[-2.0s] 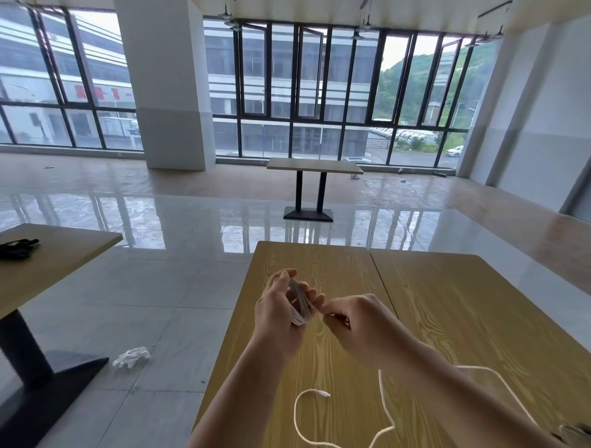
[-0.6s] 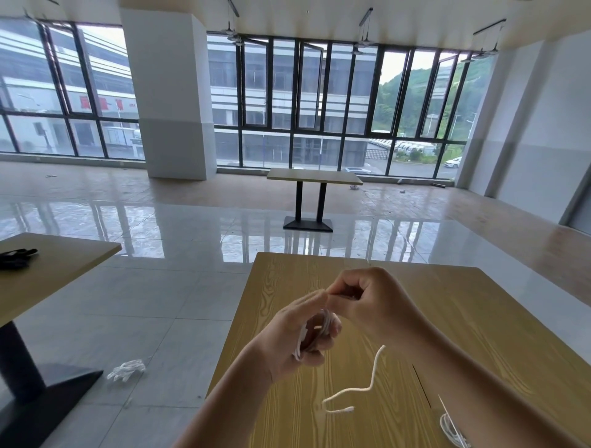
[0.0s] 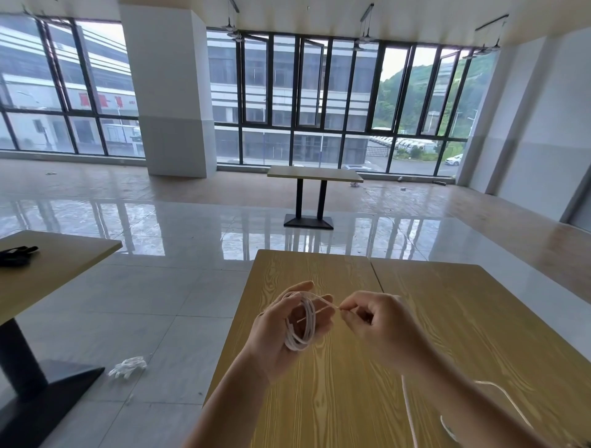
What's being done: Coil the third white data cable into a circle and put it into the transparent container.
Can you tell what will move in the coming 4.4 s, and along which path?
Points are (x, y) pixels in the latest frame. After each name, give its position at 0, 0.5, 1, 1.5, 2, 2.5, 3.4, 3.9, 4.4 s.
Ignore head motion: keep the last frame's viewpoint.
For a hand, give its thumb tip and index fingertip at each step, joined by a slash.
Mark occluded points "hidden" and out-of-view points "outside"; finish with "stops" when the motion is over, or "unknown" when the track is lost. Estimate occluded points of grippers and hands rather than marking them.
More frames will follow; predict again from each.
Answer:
white data cable: (301, 323) (278, 331) (301, 334) (311, 348) (304, 343) (299, 325) (279, 320) (312, 330) (326, 343)
left hand: (305, 298)/(319, 288) (271, 300)/(277, 298) (296, 292)/(317, 306) (317, 296)/(341, 338) (318, 312)/(324, 318) (289, 294)/(300, 294) (267, 283)/(276, 290) (313, 283)/(331, 298) (354, 344)/(351, 332)
right hand: (341, 312)/(336, 318) (319, 350)/(314, 359) (315, 317)/(311, 324) (317, 315)/(319, 315) (344, 299)/(339, 302) (322, 332)/(313, 341) (320, 343)/(315, 350) (325, 310)/(325, 312) (348, 308)/(343, 307)

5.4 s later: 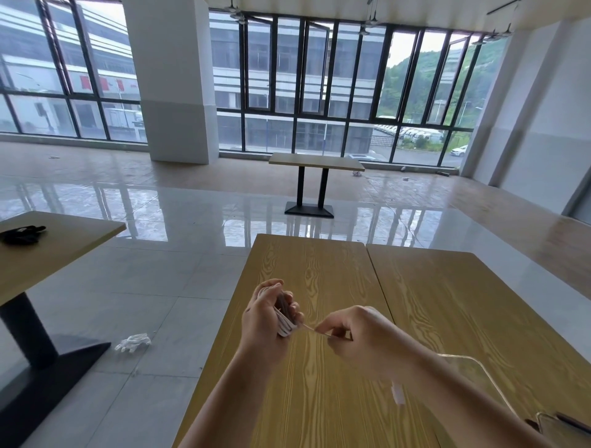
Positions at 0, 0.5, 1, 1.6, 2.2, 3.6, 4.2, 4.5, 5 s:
white data cable: (285, 318) (296, 332) (318, 341) (328, 333) (313, 316) (324, 309) (319, 297) (305, 303) (330, 319)
left hand: (283, 289)/(284, 284) (306, 294)/(318, 297) (303, 271)/(357, 314) (323, 283)/(348, 318) (292, 272)/(303, 302) (312, 261)/(330, 280) (303, 263)/(313, 292) (288, 264)/(301, 290) (313, 277)/(328, 306)
right hand: (329, 333)/(312, 327) (312, 322)/(314, 320) (315, 317)/(301, 306) (321, 308)/(312, 302) (330, 298)/(315, 288) (324, 308)/(317, 307) (307, 307)/(306, 332) (317, 321)/(322, 345) (340, 321)/(342, 300)

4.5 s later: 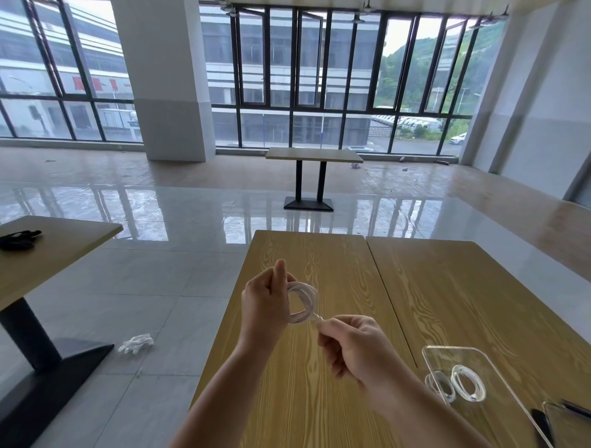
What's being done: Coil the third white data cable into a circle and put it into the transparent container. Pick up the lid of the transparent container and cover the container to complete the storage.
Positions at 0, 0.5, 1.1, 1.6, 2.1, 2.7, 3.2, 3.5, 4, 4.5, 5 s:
white data cable: (299, 302) (326, 318) (386, 335) (456, 377) (487, 407) (478, 426) stops
left hand: (281, 261)/(296, 288) (309, 274)/(325, 303) (367, 314)/(369, 319) (442, 359)/(440, 363) (475, 391)/(477, 391) (461, 403)/(461, 412) unknown
right hand: (313, 320)/(319, 346) (338, 320)/(340, 297) (402, 337)/(399, 323) (472, 383)/(474, 376) (507, 406)/(503, 404) (498, 414)/(494, 427) (495, 408)/(489, 426) (497, 407)/(491, 428) (542, 405)/(523, 417) outside outside

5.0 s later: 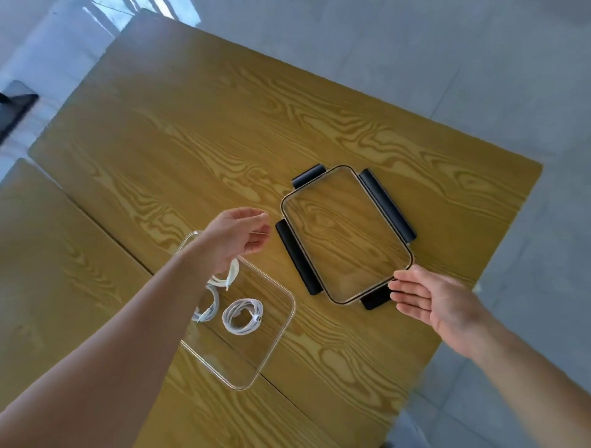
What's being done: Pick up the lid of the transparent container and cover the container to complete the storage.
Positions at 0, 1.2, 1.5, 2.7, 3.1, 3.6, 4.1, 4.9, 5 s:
transparent lid with black latches: (346, 235) (347, 236) (348, 234) (218, 293) (216, 307) (217, 309) (216, 310) (221, 307) (222, 307)
left hand: (267, 218)/(271, 219) (305, 184)/(301, 181) (300, 184)/(300, 187) (151, 253)/(150, 251) (152, 268)/(151, 268) (156, 269)/(153, 269) (154, 262)/(157, 256) (164, 257)/(175, 255) (166, 257)/(174, 253)
right hand: (412, 269)/(394, 278) (394, 296)/(392, 296) (405, 289)/(401, 285) (283, 317)/(290, 322) (282, 331)/(288, 335) (282, 332)/(288, 337) (278, 334)/(304, 349) (271, 334)/(282, 346) (271, 334)/(283, 340)

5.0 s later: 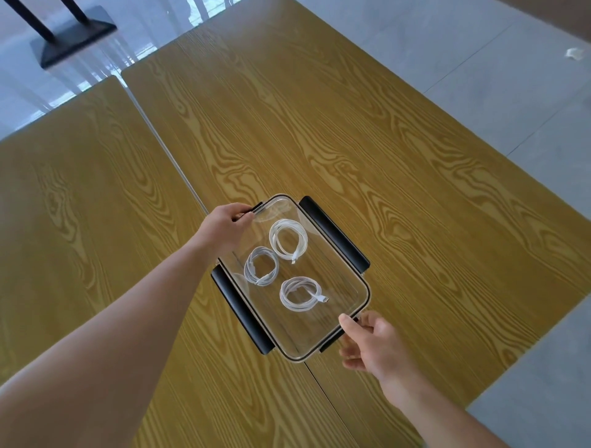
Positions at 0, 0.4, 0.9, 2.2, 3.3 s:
left hand: (251, 212)/(254, 211) (251, 215)/(251, 208) (252, 213)/(245, 199) (239, 277)/(207, 268) (245, 294)/(233, 285)
right hand: (340, 318)/(346, 327) (341, 320)/(345, 329) (340, 320)/(350, 323) (338, 267)/(338, 240) (341, 259)/(340, 239)

